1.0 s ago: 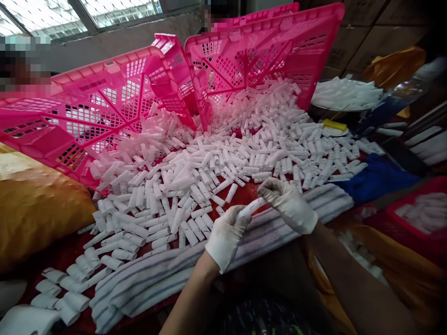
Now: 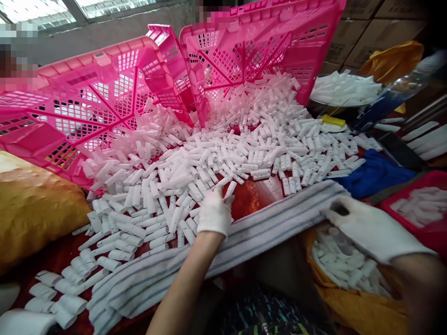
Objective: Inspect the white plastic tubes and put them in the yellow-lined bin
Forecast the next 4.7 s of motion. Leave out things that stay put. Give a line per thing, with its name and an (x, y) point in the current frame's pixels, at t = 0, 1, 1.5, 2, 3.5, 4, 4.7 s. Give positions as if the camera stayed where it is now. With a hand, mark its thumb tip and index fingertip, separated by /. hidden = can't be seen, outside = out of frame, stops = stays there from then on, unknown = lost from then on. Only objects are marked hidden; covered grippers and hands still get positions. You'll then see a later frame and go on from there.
white plastic tube: (230, 191) (247, 205) hidden hidden hidden hidden hidden
white plastic tube: hidden hidden hidden (232, 205) (243, 201) (257, 204) hidden
left hand: (233, 197)/(226, 188) (253, 202)/(244, 204) (237, 220)/(241, 209) (231, 206)/(231, 204) (243, 201)/(239, 202) (254, 205)/(259, 220) (224, 191)/(216, 191)
right hand: (313, 197)/(317, 200) (253, 186)/(251, 186) unknown

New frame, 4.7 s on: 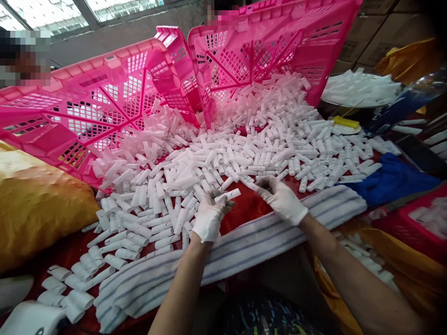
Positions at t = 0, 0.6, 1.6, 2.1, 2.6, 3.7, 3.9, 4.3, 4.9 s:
white plastic tube: (228, 196) (251, 208) (268, 209) hidden hidden hidden hidden hidden hidden
white plastic tube: hidden hidden hidden hidden (214, 200) (247, 200) (251, 201) (253, 208) hidden
left hand: (230, 194)/(222, 193) (250, 205)/(246, 208) (254, 204)/(261, 223) (229, 216)/(230, 207) (220, 197)/(219, 195) (252, 207)/(249, 201) (251, 207)/(251, 203) (265, 207)/(261, 214) (251, 213)/(254, 204)
right hand: (255, 185)/(256, 184) (254, 191)/(254, 196) (274, 201)/(275, 198) unknown

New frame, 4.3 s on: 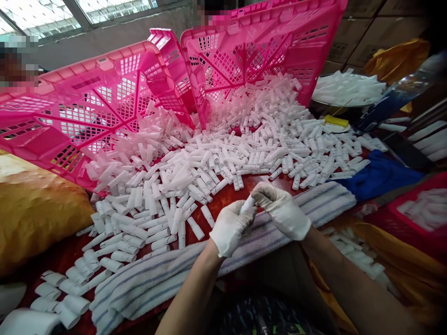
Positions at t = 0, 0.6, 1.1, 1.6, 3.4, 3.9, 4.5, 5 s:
white plastic tube: hidden hidden hidden hidden (220, 210) (245, 201) (247, 197) (251, 205)
left hand: (259, 205)/(255, 212) (247, 212)/(249, 203) (241, 198)/(236, 197) (251, 207)/(248, 204) (218, 212)/(222, 207) (244, 207)/(242, 201) (241, 208)/(236, 198) (250, 209)/(253, 219)
right hand: (250, 193)/(253, 199) (288, 181)/(283, 181) (264, 179)/(273, 176) (257, 181)/(261, 185) (279, 176)/(273, 173) (256, 177)/(265, 178) (259, 179)/(260, 184) (254, 193)/(256, 195)

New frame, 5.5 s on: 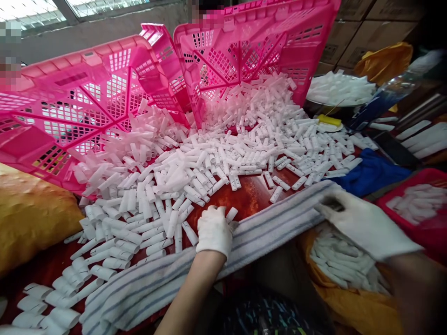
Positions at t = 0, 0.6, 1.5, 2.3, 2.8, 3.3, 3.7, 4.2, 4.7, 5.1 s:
white plastic tube: (230, 216) (236, 203) (247, 206) hidden hidden hidden hidden hidden hidden hidden
white plastic tube: hidden hidden hidden hidden (230, 191) (240, 201) (244, 200) (252, 211) hidden hidden
left hand: (234, 219)/(228, 210) (238, 199)/(237, 197) (247, 211)/(249, 211) (228, 189)/(225, 181) (221, 189)/(219, 184) (235, 203)/(228, 201) (246, 203)/(245, 205) (247, 207)/(260, 226) (194, 196)/(202, 189) (215, 191)/(214, 182)

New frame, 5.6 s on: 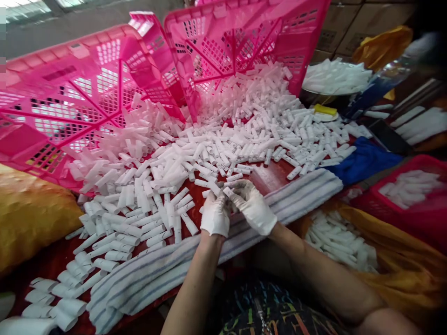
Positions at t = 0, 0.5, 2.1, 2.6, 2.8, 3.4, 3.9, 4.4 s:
white plastic tube: (215, 189) (244, 202) hidden hidden hidden hidden hidden hidden
white plastic tube: hidden hidden (224, 191) (239, 189) (234, 190) hidden hidden hidden
white plastic tube: hidden hidden hidden hidden hidden (216, 210) (226, 196) (239, 197)
white plastic tube: hidden hidden hidden hidden hidden hidden (249, 179) (248, 191)
left hand: (224, 185)/(224, 180) (246, 203)/(244, 199) (227, 194)/(225, 188) unknown
right hand: (231, 189)/(235, 184) (250, 189)/(252, 189) (242, 168)/(239, 163) (243, 172)/(252, 166) (239, 181)/(240, 179) (271, 180)/(273, 177) (245, 175)/(251, 168) (245, 184)/(249, 185)

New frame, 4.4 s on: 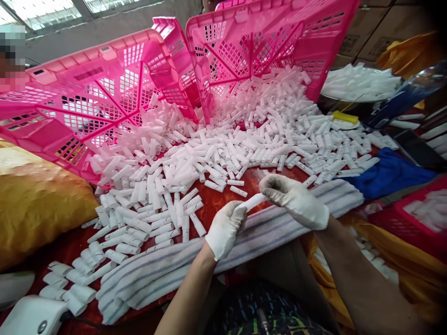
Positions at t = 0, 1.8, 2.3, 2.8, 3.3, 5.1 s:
white plastic tube: hidden hidden (241, 197) (239, 196) (254, 206) hidden

